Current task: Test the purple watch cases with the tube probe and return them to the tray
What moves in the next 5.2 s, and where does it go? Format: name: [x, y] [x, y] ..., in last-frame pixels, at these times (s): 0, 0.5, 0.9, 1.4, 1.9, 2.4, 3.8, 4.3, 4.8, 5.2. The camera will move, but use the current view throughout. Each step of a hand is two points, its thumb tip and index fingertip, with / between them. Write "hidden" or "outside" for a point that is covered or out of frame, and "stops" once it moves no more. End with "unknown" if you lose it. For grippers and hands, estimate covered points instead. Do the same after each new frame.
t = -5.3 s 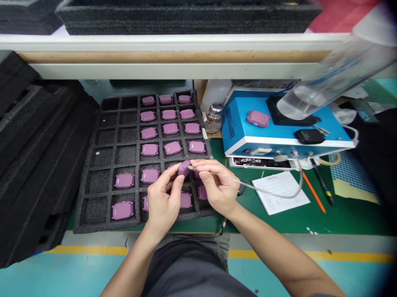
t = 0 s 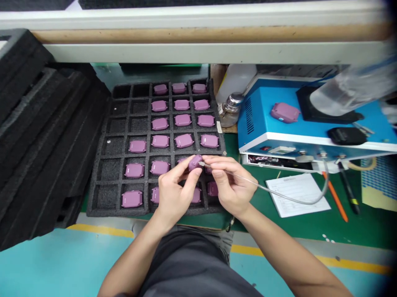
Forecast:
metal-tipped tube probe: [234, 174] [237, 173] [237, 173] [236, 173] [236, 174] [237, 176] [228, 182] [239, 175] [237, 174] [234, 173]
purple watch case: [195, 163] [193, 161] [194, 161] [194, 162] [194, 161] [197, 163] [137, 125] stops

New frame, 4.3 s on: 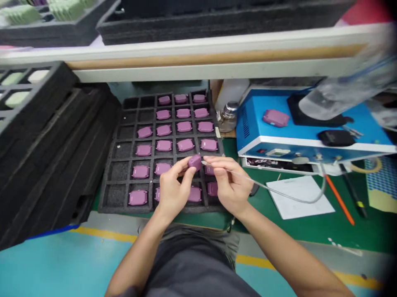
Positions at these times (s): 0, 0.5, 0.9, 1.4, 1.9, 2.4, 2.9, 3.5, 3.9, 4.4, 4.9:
left hand: [194, 166]/[196, 158] [193, 166]/[188, 159] [196, 168]/[186, 165] [196, 168]/[186, 166] [197, 169]/[186, 166] stops

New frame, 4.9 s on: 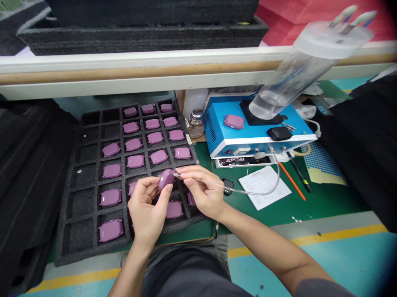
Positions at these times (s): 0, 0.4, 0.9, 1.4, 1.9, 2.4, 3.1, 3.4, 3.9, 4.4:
left hand: [172, 185]/[160, 182] [172, 186]/[161, 183] [173, 187]/[168, 178] [174, 187]/[168, 179] [173, 187]/[169, 179] [173, 184]/[166, 176] stops

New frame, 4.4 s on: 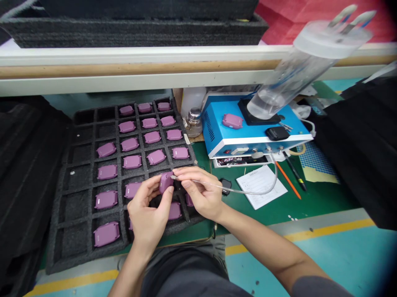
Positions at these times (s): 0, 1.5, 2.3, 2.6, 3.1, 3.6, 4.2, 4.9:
purple watch case: [166, 181] [166, 181] [166, 182] [166, 182] [166, 181] [166, 181] [166, 182] [112, 135]
left hand: [171, 186]/[163, 177] [171, 186]/[164, 177] [171, 186]/[164, 178] [170, 187]/[164, 178] [170, 187]/[164, 177] [170, 187]/[164, 177] [171, 187]/[164, 178] [112, 140]/[123, 135]
right hand: [182, 181]/[176, 181] [183, 182]/[176, 181] [182, 181]/[176, 181] [183, 181]/[176, 181] [182, 181]/[176, 181] [182, 181]/[176, 181] [182, 181]/[176, 181] [186, 189]/[181, 188]

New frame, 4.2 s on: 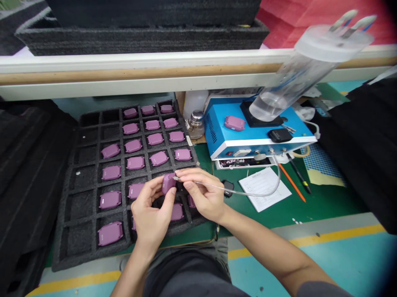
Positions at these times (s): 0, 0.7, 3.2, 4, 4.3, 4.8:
purple watch case: [169, 182] [117, 137] [112, 136] stops
purple watch case: hidden hidden [132, 198] [165, 184] [169, 182] [169, 183]
left hand: [173, 188]/[166, 179] [117, 141]/[127, 137] [138, 205]/[138, 189] [170, 186]/[166, 179] [175, 186]/[166, 174] [176, 185]/[169, 174]
right hand: [185, 182]/[179, 182] [189, 190]/[184, 189] [196, 182]/[188, 184] [197, 183]/[194, 182] [193, 185]/[189, 182] [190, 184]/[186, 183]

